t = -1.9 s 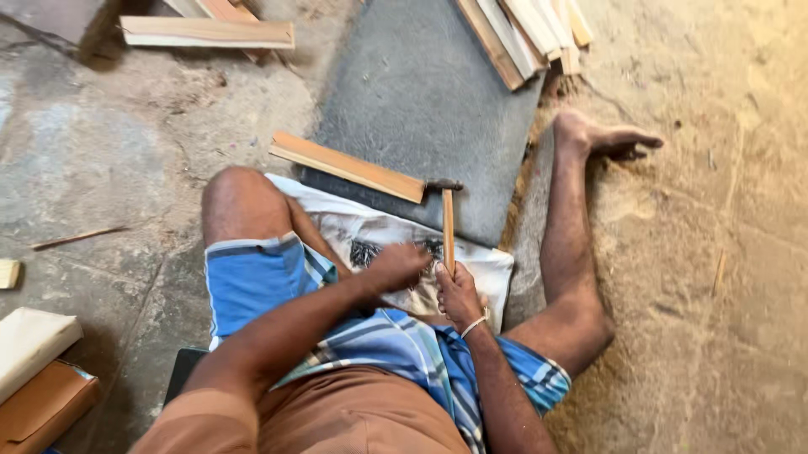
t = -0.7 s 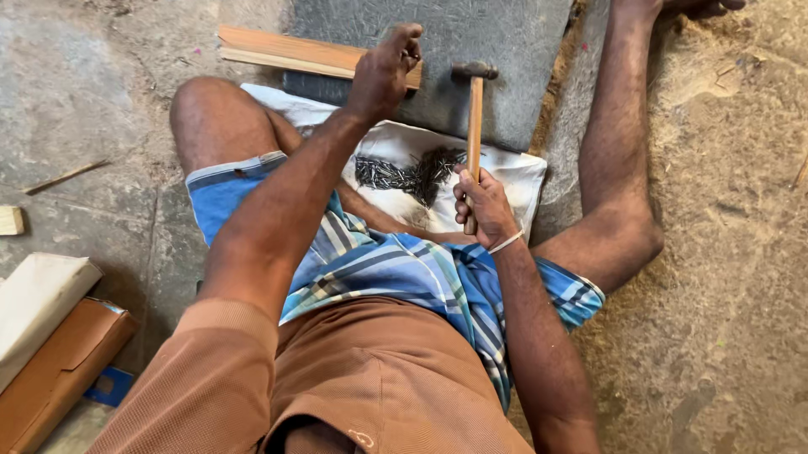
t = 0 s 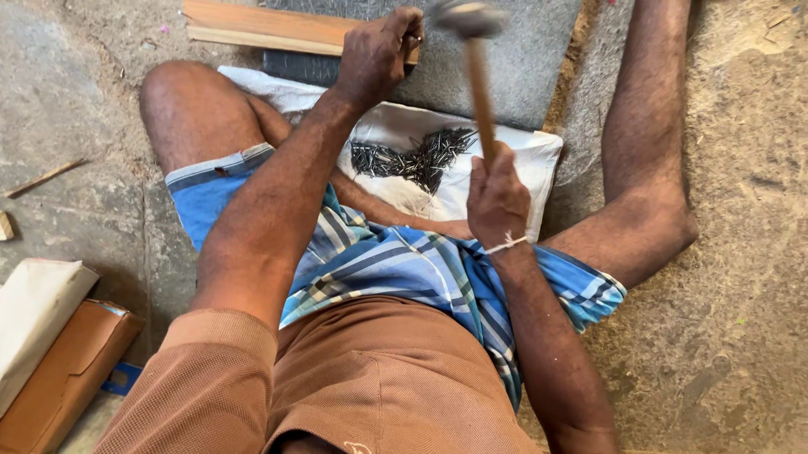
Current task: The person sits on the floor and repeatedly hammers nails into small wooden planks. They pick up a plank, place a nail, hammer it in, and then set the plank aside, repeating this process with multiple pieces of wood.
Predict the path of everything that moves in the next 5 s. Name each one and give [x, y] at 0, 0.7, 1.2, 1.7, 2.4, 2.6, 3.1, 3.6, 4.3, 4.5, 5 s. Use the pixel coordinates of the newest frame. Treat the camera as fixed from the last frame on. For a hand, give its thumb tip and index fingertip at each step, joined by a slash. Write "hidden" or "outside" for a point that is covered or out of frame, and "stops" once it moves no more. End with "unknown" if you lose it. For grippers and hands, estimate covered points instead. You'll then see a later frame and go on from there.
hammer with wooden handle: [481, 95] [477, 94] [519, 137] [508, 107] stops
reddish plank with pale edge: [298, 32] [296, 25] outside outside stops
left hand: [414, 32]/[413, 22] [396, 28]/outside outside outside [494, 33]/outside [490, 38]/outside [493, 27]/outside [494, 11]/outside [496, 8]/outside [491, 9]/outside [482, 7]/outside
right hand: [476, 159]/[495, 147] [474, 164]/[489, 159] [500, 171]/[496, 183] [558, 70]/[587, 50] outside outside outside outside outside outside outside

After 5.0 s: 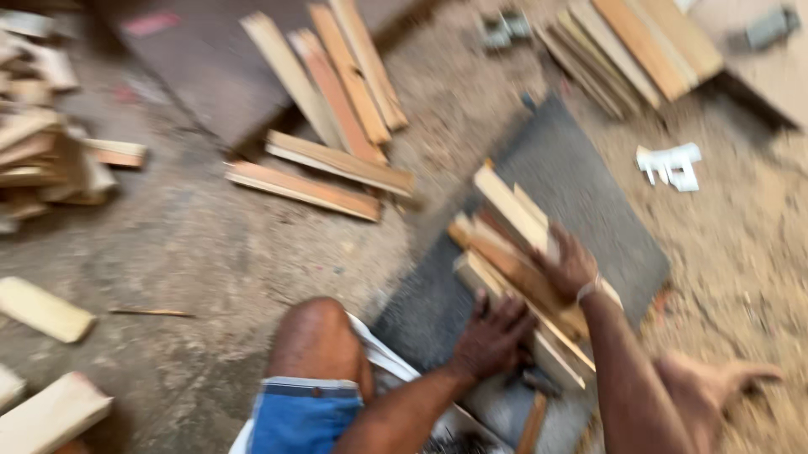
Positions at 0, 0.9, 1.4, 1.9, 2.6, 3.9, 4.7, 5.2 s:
hammer with wooden handle: [534, 419] [534, 419] [546, 438] outside [528, 450] [535, 449] [535, 436] [531, 417]
pale notched plank: [520, 318] [510, 358] [471, 338] [452, 323] [431, 317] [427, 320] [422, 314] [422, 309]
long whitish plank: [515, 212] [543, 227] stops
left hand: [525, 355]/[533, 316] [504, 364]/[497, 344] [471, 347]/[464, 342] [452, 361]/[458, 348] [457, 442]/[462, 440] [497, 350]/[503, 344] [485, 345]/[496, 329] [476, 358]/[495, 329]
right hand: [537, 247]/[559, 220] [612, 319]/[624, 305] [530, 436]/[533, 421] outside outside outside outside outside

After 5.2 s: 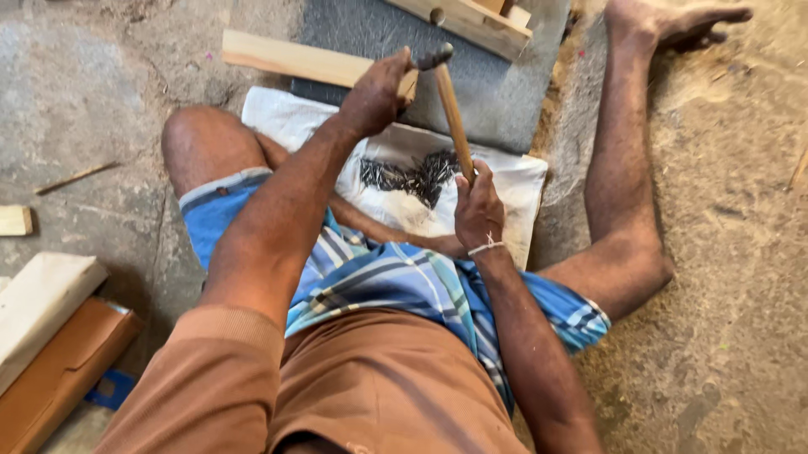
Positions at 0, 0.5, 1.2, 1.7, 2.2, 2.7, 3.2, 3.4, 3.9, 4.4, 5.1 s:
hammer with wooden handle: [453, 120] [486, 152] [463, 149] [475, 151] [466, 166] [452, 139] [454, 143] [468, 138] [511, 157] [515, 152] [461, 157]
pale notched plank: [318, 66] [322, 34] hidden hidden hidden hidden hidden hidden hidden hidden hidden
pale cream plank: hidden hidden [329, 74] [329, 74] [324, 91] [318, 86] [322, 90] [320, 86] hidden hidden outside
tan notched plank: [461, 21] [461, 21] [461, 21] [461, 21] [461, 21] [461, 21] [461, 21] [461, 21] [461, 21] [412, 63] [343, 74]
left hand: [408, 103]/[410, 55] outside [420, 185]/[426, 176] [401, 146]/[404, 142] [407, 95]/[418, 79] [413, 104]/[416, 77] [387, 85]/[395, 45] [402, 123]/[415, 85] [336, 4]/outside [422, 93]/[430, 67] [428, 195]/[431, 189]
right hand: [462, 183]/[478, 169] [476, 182]/[467, 185] [455, 181]/[454, 193] [456, 183]/[457, 194] [454, 190]/[450, 197] [454, 189]/[473, 177] [449, 194]/[466, 182] [464, 189]/[470, 186] [482, 190]/[483, 201] [491, 194]/[490, 205] [448, 193]/[450, 202]

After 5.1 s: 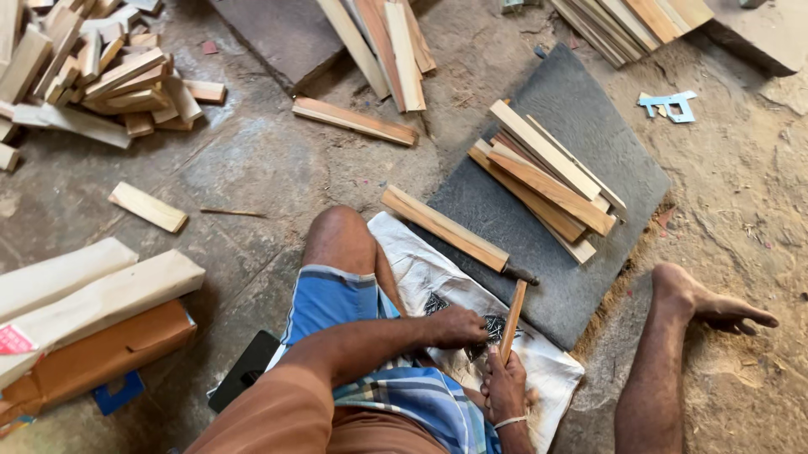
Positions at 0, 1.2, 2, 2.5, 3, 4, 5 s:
hammer with wooden handle: [513, 322] [516, 320] [525, 314] [520, 310] [528, 340] [518, 331] [520, 322]
tan notched plank: [446, 228] [428, 228] [423, 232] [429, 231] hidden hidden hidden
left hand: [473, 342]/[477, 338] [494, 252]/[503, 245] [484, 259]/[495, 244] [483, 265]/[497, 242] unknown
right hand: [493, 347]/[491, 356] [495, 341]/[494, 350] [513, 351]/[522, 352] [502, 353]/[513, 359] [505, 354]/[503, 362] stops

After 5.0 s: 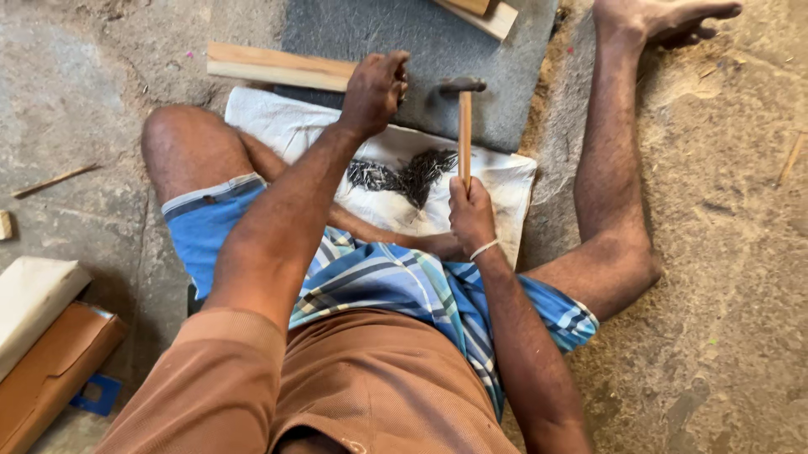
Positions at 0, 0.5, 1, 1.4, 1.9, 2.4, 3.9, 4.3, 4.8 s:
hammer with wooden handle: [465, 141] [443, 132] [444, 129] [504, 153] [495, 139] [491, 144] [468, 158] [465, 158] [473, 120]
plank with brown streak: [303, 71] [302, 78] [309, 84] [267, 53] hidden hidden hidden hidden hidden
orange plank with pale corner: outside outside outside outside outside [407, 56] [325, 90] [326, 83] [312, 63]
left hand: [404, 84]/[407, 64] [400, 92]/[401, 64] [379, 83]/[389, 49] [332, 83]/[351, 60] outside [350, 69]/[355, 70] [394, 77]/[399, 72] [388, 87]/[401, 74] [416, 86]/[417, 61]
right hand: [453, 181]/[455, 193] [449, 183]/[466, 172] [452, 186]/[464, 173] [473, 190]/[473, 193] [470, 177]/[471, 180] [467, 177]/[468, 185] [453, 191]/[453, 198] [454, 189]/[448, 191] [465, 179]/[475, 174]

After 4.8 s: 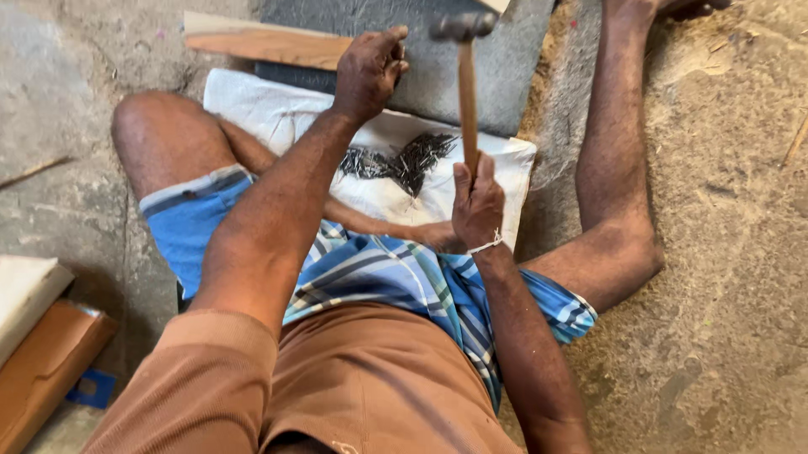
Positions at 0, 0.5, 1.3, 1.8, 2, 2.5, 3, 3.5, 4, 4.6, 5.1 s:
hammer with wooden handle: [467, 103] [477, 107] [440, 107] [478, 142] [483, 140] [484, 151] [473, 143] [455, 139] [441, 146] [457, 139] [460, 130]
orange plank with pale corner: [288, 44] [285, 43] [294, 61] [262, 84] [283, 9] hidden hidden hidden hidden hidden hidden
orange wavy-grained plank: hidden hidden hidden hidden hidden [340, 66] [333, 87] [299, 76] [299, 76] [299, 76] [293, 62]
left hand: [406, 65]/[407, 36] [403, 71]/[403, 42] [375, 60]/[386, 20] [378, 20]/outside outside [256, 60]/[236, 64] [317, 100]/[307, 84] [388, 172]/[399, 168] [389, 173]/[395, 170] [360, 72]/[369, 75] [407, 68]/[409, 44]
right hand: [459, 167]/[469, 161] [465, 176]/[482, 163] [444, 173]/[458, 160] [458, 177]/[455, 187] [462, 176]/[460, 186] [462, 190]/[462, 204] [460, 181]/[455, 191] [444, 178]/[446, 189] [428, 192]/[431, 195] [439, 180]/[443, 185] [448, 172]/[446, 184]

